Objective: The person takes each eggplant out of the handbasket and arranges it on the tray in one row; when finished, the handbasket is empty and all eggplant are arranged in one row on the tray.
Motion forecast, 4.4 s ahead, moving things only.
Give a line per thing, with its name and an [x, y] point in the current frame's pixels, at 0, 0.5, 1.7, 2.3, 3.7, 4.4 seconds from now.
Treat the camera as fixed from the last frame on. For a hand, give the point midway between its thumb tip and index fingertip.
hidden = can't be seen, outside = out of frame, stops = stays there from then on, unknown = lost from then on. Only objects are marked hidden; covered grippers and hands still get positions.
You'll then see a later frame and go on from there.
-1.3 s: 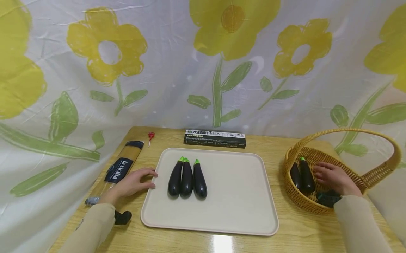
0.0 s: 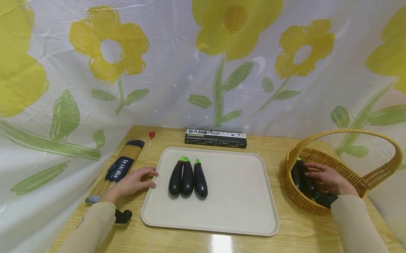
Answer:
dark purple eggplant: [305, 177] [306, 179] [317, 176] [309, 191] [243, 182] [221, 179]
right hand: [297, 168] [297, 170] [308, 167] [300, 180] [232, 176] [211, 174]

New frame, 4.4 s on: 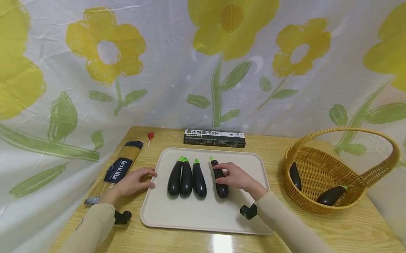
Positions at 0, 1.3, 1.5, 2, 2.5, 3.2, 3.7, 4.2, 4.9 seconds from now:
dark purple eggplant: [219, 179] [209, 180] stops
right hand: [210, 174] [202, 174] [202, 174] [208, 174] [240, 173] [296, 164] [302, 159] [298, 159] [288, 164]

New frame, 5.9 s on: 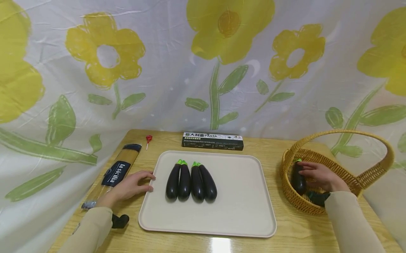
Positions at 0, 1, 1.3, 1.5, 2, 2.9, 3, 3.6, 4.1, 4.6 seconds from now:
dark purple eggplant: [298, 178] [303, 180] [307, 177] [308, 178] [310, 187] [283, 196] [277, 195] [248, 187] [233, 183] [223, 180]
right hand: [291, 167] [290, 169] [293, 167] [295, 167] [298, 176] [270, 185] [265, 185] [237, 180] [223, 177] [214, 174]

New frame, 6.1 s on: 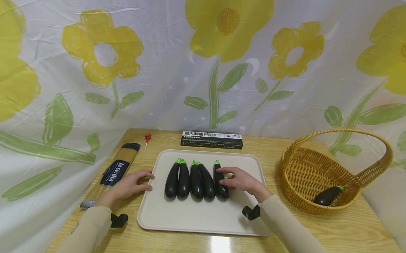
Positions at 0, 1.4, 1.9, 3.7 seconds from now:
right hand: [214, 176] [216, 175] [241, 169] [315, 168]

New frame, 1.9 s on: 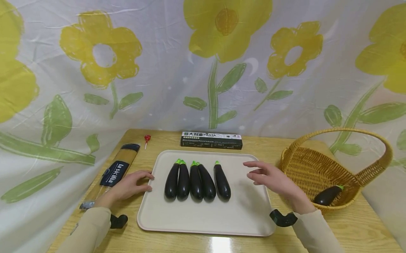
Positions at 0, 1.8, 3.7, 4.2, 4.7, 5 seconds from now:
dark purple eggplant: [328, 195] [326, 192] hidden hidden hidden [320, 180]
right hand: [241, 169] [315, 168] unknown

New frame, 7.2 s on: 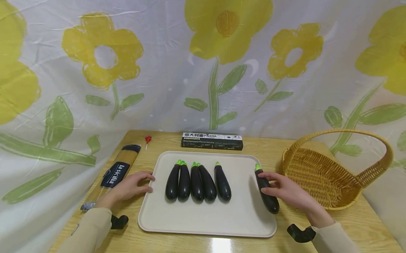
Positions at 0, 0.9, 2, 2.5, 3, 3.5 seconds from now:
dark purple eggplant: [266, 189] [238, 182] [233, 182] [233, 182] [233, 182] hidden
right hand: [253, 182] [227, 176] stops

